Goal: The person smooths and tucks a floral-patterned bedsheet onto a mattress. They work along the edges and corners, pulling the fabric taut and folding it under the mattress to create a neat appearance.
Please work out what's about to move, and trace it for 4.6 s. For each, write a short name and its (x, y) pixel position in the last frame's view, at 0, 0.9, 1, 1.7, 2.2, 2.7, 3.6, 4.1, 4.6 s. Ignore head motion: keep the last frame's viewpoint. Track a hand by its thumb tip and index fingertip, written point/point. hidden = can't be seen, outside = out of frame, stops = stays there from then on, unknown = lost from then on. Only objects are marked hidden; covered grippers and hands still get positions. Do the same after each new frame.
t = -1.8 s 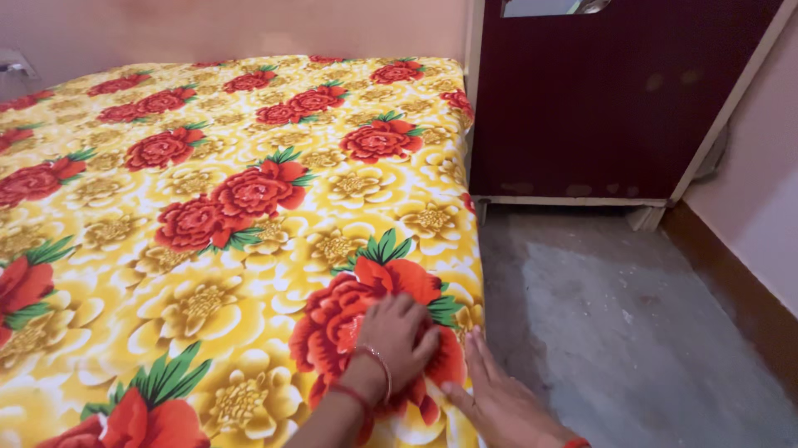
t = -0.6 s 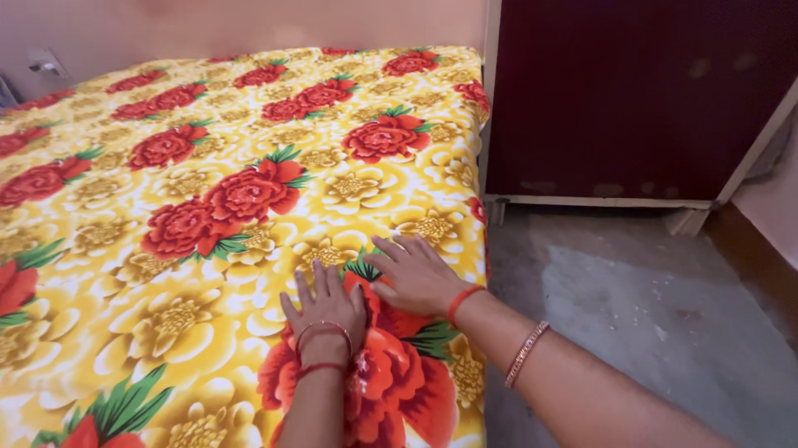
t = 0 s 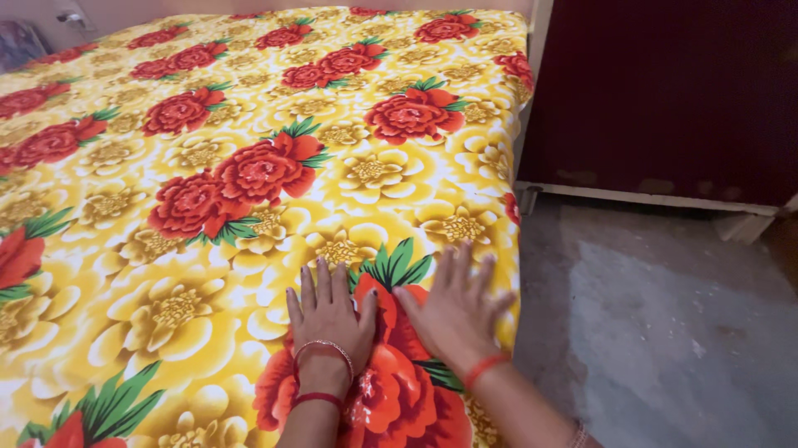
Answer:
yellow bedsheet with red flowers: (268, 214) (259, 211) (255, 210) (263, 202) (279, 190) (295, 169) (290, 146) (300, 144) (324, 129)
left hand: (372, 294)/(336, 262) (399, 300)/(363, 261) (398, 302)/(363, 262) (383, 295)/(371, 287) (467, 249)/(444, 233) (455, 243)/(445, 239) (452, 201)/(438, 196) (458, 192)/(444, 199) (441, 188)/(432, 194)
right hand: (398, 289)/(453, 248) (495, 235)/(518, 223) (463, 231)/(485, 207) (413, 248)/(420, 243) (473, 221)/(462, 216) (467, 217)/(465, 211) (465, 198)/(466, 196) (458, 160)/(460, 157) (455, 166)/(452, 161)

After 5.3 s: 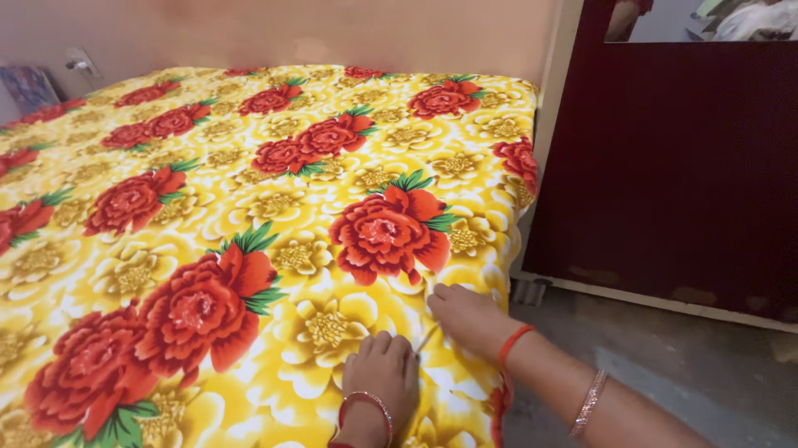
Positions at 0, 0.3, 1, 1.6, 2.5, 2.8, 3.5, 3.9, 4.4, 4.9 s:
yellow bedsheet with red flowers: (256, 268) (261, 262) (268, 248) (297, 230) (295, 207) (297, 194) (317, 201) (333, 186) (321, 172) (316, 168)
left hand: (415, 358)/(405, 357) (432, 352)/(416, 352) (426, 290)/(416, 286) (464, 280)/(429, 264) (456, 240)/(434, 238) (461, 258)/(449, 248) (463, 236)/(450, 240) (462, 243)/(454, 252) (475, 206)/(460, 196) (470, 197)/(455, 194)
right hand: (442, 322)/(440, 312) (463, 332)/(461, 325) (462, 258)/(466, 258) (475, 237)/(469, 231) (473, 240)/(478, 236) (475, 237)/(477, 237) (481, 213)/(483, 210) (481, 207)/(486, 208) (480, 214)/(479, 214) (481, 190)/(485, 187)

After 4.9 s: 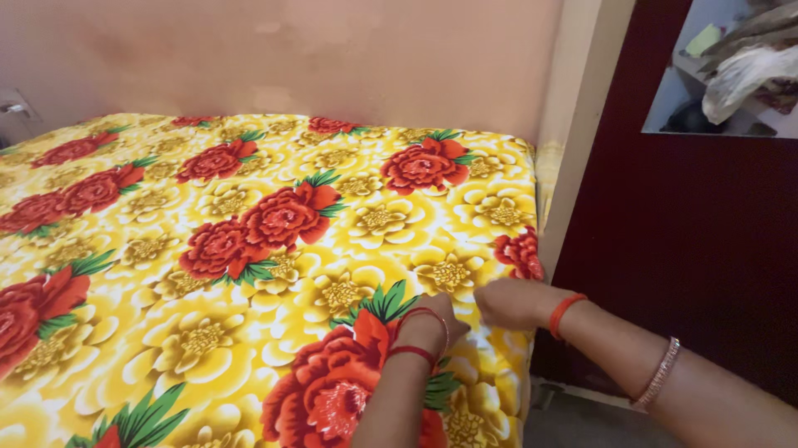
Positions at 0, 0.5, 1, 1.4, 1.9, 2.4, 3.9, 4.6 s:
yellow bedsheet with red flowers: (256, 291) (271, 292) (277, 369) outside (289, 425) (290, 391) (270, 375) (252, 401)
left hand: (470, 331)/(449, 317) (503, 377)/(460, 331) (454, 360)/(422, 337) outside/(434, 416) (581, 427)/(492, 355) (530, 403)/(504, 371) (521, 394)/(525, 407) outside
right hand: (485, 322)/(489, 313) (482, 331)/(483, 284) (448, 353)/(442, 312) (464, 432)/(452, 366) (478, 329)/(495, 277) (474, 341)/(498, 295) (481, 313)/(495, 310) (497, 326)/(502, 323)

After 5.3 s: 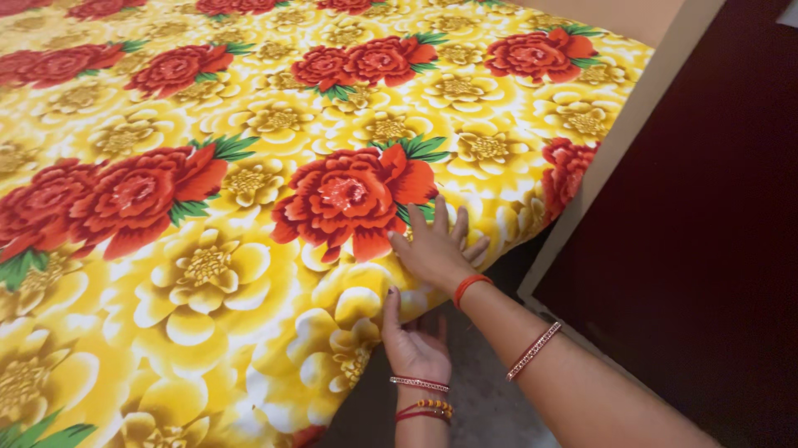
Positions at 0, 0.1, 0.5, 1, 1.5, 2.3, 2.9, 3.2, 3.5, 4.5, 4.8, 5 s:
yellow bedsheet with red flowers: (256, 187) (261, 188) (252, 201) (233, 204) (205, 222) (187, 243) (143, 285) (138, 290) (147, 288) (88, 345) (71, 354) (72, 340)
left hand: (390, 294)/(402, 287) (397, 296)/(411, 294) (379, 296)/(392, 290) (381, 318)/(394, 305) (336, 411)/(356, 384) outside/(267, 430) outside outside outside outside outside outside
right hand: (389, 239)/(411, 206) (396, 240)/(420, 207) (420, 236)/(498, 230) (436, 244)/(467, 282) (422, 256)/(461, 302) (379, 294)/(381, 299) (387, 314)/(374, 314) (390, 343)/(367, 335) (390, 336)/(360, 324) (407, 367)/(373, 346) (381, 376)/(342, 402) (382, 358)/(327, 353)

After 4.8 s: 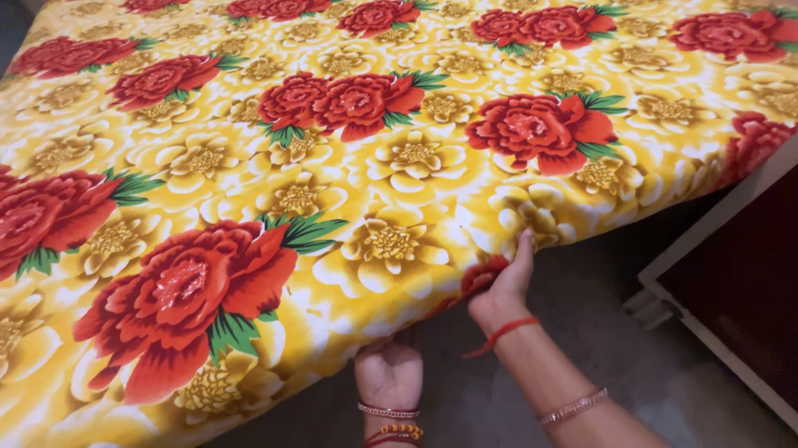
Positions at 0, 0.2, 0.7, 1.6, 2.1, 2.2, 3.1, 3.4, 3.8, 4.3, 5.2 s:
yellow bedsheet with red flowers: (364, 152) (360, 148) (363, 158) (339, 161) (329, 169) (332, 172) (327, 192) (319, 201) (278, 229) (242, 246) (208, 263)
left hand: (382, 331)/(374, 303) (386, 322)/(384, 308) (344, 326)/(355, 302) (239, 392)/(254, 354) (244, 394)/(268, 345) (244, 392)/(265, 351) outside/(138, 396) outside/(161, 401) outside outside/(84, 442) outside
right hand: (531, 232)/(497, 244) (536, 219)/(493, 210) (533, 238)/(499, 234) (511, 239)/(493, 229) (471, 272)/(465, 262) (423, 302)/(418, 293) (407, 305)/(389, 299) (368, 339)/(364, 324) (328, 375)/(328, 354) (227, 424)/(234, 399) outside

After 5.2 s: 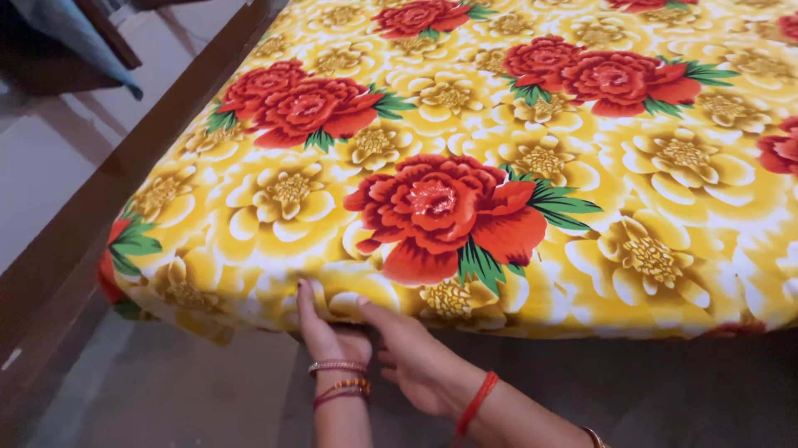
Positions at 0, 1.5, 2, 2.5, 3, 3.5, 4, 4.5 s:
yellow bedsheet with red flowers: (511, 156) (431, 162) (436, 167) (430, 162) (425, 166) (406, 166) (404, 171) (413, 166)
left hand: (297, 279)/(316, 266) (139, 298)/(181, 271) (123, 296)/(168, 273) (122, 289)/(172, 263) (108, 289)/(159, 260) (80, 274)/(137, 241) (88, 256)/(136, 232) (111, 258)/(141, 240)
right hand: (364, 300)/(363, 309) (254, 322)/(232, 280) (277, 338)/(252, 298) (278, 321)/(248, 282) (275, 329)/(247, 286) (265, 322)/(235, 280) (264, 332)/(210, 307) (263, 330)/(220, 298)

